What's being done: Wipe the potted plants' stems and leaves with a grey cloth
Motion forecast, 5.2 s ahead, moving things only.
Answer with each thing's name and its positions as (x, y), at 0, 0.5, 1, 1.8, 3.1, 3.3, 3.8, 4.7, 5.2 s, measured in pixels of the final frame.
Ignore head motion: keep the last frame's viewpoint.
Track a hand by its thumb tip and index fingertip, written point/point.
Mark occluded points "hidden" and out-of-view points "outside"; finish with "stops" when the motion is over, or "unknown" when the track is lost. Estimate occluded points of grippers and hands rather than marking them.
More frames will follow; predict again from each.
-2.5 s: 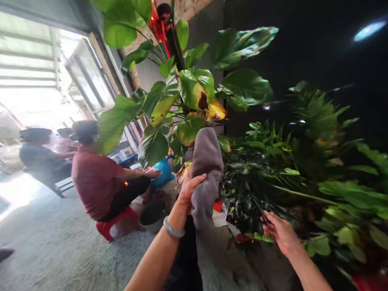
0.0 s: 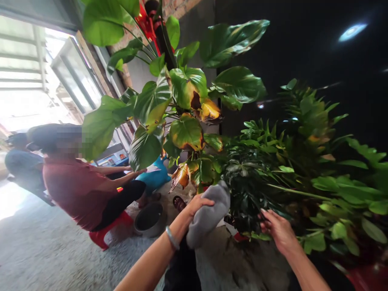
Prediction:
grey cloth: (209, 213) (222, 216) (251, 200) (246, 214) (207, 167) (221, 236) (209, 195) (203, 233) (206, 179)
left hand: (214, 201)/(216, 196) (226, 205)/(225, 201) (245, 202)/(247, 189) (242, 215)/(245, 204) (211, 173)/(210, 167) (224, 219)/(225, 211) (212, 190)/(210, 185) (209, 221)/(212, 215) (207, 176)/(208, 173)

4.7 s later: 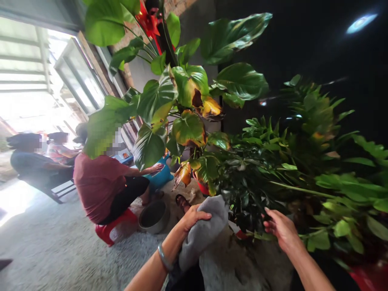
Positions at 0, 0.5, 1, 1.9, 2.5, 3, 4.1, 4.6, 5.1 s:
grey cloth: (205, 230) (208, 177) (205, 170) (244, 201) (265, 191) (255, 197) (246, 197) (245, 205) (243, 205)
left hand: (211, 218)/(214, 213) (208, 174)/(209, 171) (206, 164)/(206, 161) (235, 199)/(241, 185) (260, 192)/(262, 183) (248, 195)/(254, 186) (246, 197)/(247, 187) (246, 205)/(248, 197) (241, 205)/(244, 195)

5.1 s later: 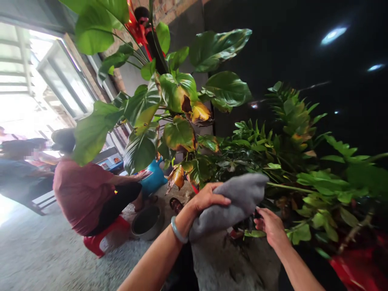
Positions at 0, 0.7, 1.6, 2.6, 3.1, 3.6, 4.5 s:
grey cloth: (232, 205) (197, 163) (203, 236) (210, 205) (211, 205) (209, 204) (256, 212)
left hand: (230, 204)/(233, 195) (196, 162)/(196, 159) (206, 223)/(207, 218) (213, 200)/(212, 196) (213, 197)/(213, 193) (211, 197)/(210, 194) (249, 213)/(252, 202)

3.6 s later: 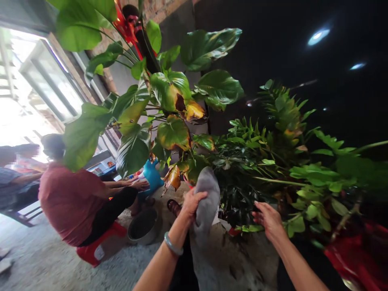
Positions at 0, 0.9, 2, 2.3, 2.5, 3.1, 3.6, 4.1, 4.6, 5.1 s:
grey cloth: (206, 204) (253, 209) (209, 189) (206, 208) (201, 202) (201, 198) (207, 244) (227, 238) (232, 250) (228, 233)
left hand: (208, 197)/(207, 194) (246, 210)/(248, 199) (205, 188)/(210, 181) (207, 194)/(206, 191) (201, 192)/(201, 185) (200, 189)/(200, 184) (211, 233)/(212, 229) (217, 227)/(219, 226) (217, 228)/(234, 229) (219, 229)/(226, 234)

